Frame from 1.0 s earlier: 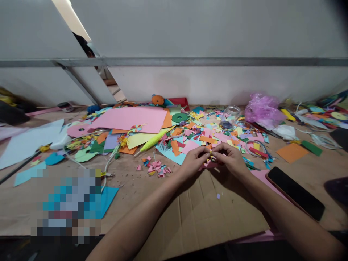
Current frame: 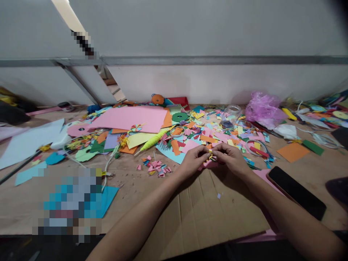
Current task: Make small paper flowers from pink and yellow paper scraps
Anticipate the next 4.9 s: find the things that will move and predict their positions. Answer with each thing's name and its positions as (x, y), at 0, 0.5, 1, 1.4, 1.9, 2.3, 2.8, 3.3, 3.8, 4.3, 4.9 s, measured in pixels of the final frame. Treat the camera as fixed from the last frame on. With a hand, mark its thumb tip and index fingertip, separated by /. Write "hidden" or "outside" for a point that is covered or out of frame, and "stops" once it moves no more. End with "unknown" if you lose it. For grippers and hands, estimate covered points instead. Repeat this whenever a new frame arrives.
dark metal scissors: hidden hidden hidden hidden hidden hidden hidden hidden (221, 155) (228, 142) (226, 144)
right hand: (212, 151)/(212, 154) (213, 149)/(212, 153) (212, 152)/(213, 156) (213, 151)/(217, 154) (213, 150)/(214, 151) (213, 150)/(213, 153) (215, 150)/(215, 153) (216, 148)/(217, 151) (225, 159)/(223, 157) (231, 149)/(231, 145) (223, 149)/(219, 147)

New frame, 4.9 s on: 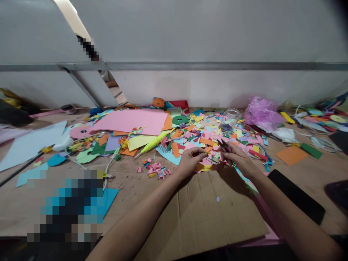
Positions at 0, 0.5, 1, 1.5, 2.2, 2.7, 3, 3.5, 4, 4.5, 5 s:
dark metal scissors: (225, 147) (219, 152) (218, 153) (217, 153) stops
right hand: (222, 152)/(218, 150) (218, 153)/(217, 158) (218, 155)/(217, 159) (218, 155)/(216, 160) (217, 155)/(214, 159) (217, 154)/(213, 156) (218, 155)/(213, 156) (217, 155)/(213, 156) (217, 155)/(212, 157) (217, 155)/(213, 158) (216, 157)/(213, 154)

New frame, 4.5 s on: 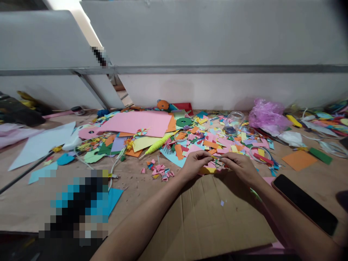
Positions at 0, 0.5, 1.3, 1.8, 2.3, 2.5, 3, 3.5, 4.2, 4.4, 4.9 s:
small yellow and pink paper flower: (213, 158) (213, 157) (216, 162) (217, 163) (215, 168) (213, 166) (212, 169) (212, 167) hidden hidden hidden
dark metal scissors: (221, 158) (221, 159) (239, 166) (253, 171) stops
left hand: (215, 159)/(213, 159) (215, 158)/(212, 159) (218, 160)/(214, 165) (218, 161)/(216, 166) (217, 162)/(216, 167) (215, 160)/(215, 164) (198, 159)/(197, 162) (162, 179)/(167, 175) (162, 221)/(169, 206) (162, 224)/(168, 208) (162, 226)/(168, 211)
right hand: (221, 158)/(217, 161) (220, 160)/(217, 157) (219, 159)/(220, 165) (218, 161)/(219, 166) (216, 163)/(218, 165) (213, 167)/(217, 167) (213, 171)/(212, 168) (214, 169)/(212, 166) (184, 173)/(186, 173) (170, 175)/(168, 170) (171, 173)/(169, 170)

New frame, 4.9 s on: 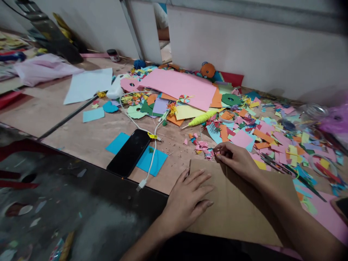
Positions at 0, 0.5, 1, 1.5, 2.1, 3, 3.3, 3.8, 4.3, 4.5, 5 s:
tiny rolled yellow paper piece: hidden hidden hidden hidden hidden hidden hidden hidden (218, 157) (217, 157) (226, 149)
left hand: (211, 202)/(215, 190) (211, 202)/(215, 189) (210, 204)/(215, 191) (211, 205)/(215, 190) (210, 206)/(215, 191) (210, 206)/(215, 191) (210, 205)/(215, 191) (211, 206)/(215, 192) (210, 201)/(214, 189) (210, 202)/(214, 189) (229, 162)/(232, 147)
right hand: (219, 155)/(215, 150) (217, 155)/(217, 153) (213, 155)/(214, 153) (210, 154)/(211, 150) (208, 151)/(207, 150) (205, 152)/(200, 147) (205, 153)/(199, 147) (205, 151)/(201, 140) (223, 156)/(216, 154) (221, 155)/(220, 157) (229, 150)/(229, 150)

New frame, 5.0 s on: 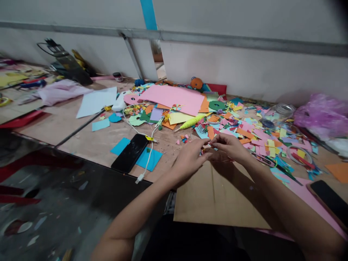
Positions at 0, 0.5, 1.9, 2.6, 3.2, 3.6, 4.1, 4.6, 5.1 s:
tiny rolled yellow paper piece: (209, 144) (221, 139) (230, 137) (228, 136) (228, 139) (227, 143) (227, 142) (228, 138) (227, 136)
left hand: (210, 153)/(213, 141) (204, 148)/(203, 148) (231, 136)/(229, 138) (230, 136)/(228, 136) (231, 137)/(225, 138) (227, 146)/(228, 145) (224, 146)/(228, 147) (232, 137)/(226, 138) (228, 134)/(225, 135)
right hand: (211, 144)/(213, 145) (222, 142)/(221, 139) (232, 135)/(233, 138) (231, 136)/(230, 137) (229, 140)/(231, 137) (229, 146)/(224, 133) (230, 147)/(223, 133) (230, 137)/(231, 140) (233, 136)/(233, 138)

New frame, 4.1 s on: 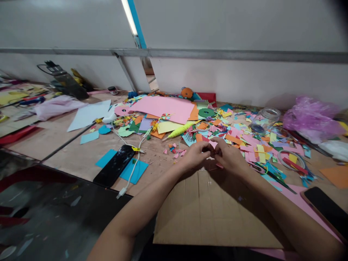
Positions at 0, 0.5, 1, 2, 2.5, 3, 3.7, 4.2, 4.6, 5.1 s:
left hand: (210, 154)/(214, 155) (215, 144)/(210, 146) (211, 141)/(210, 142) (213, 141)/(212, 142) (214, 142)/(214, 140) (213, 141)/(212, 140) (213, 141)/(212, 140) (213, 142)/(213, 141) stops
right hand: (217, 154)/(209, 140) (213, 145)/(215, 147) (216, 143)/(217, 145) stops

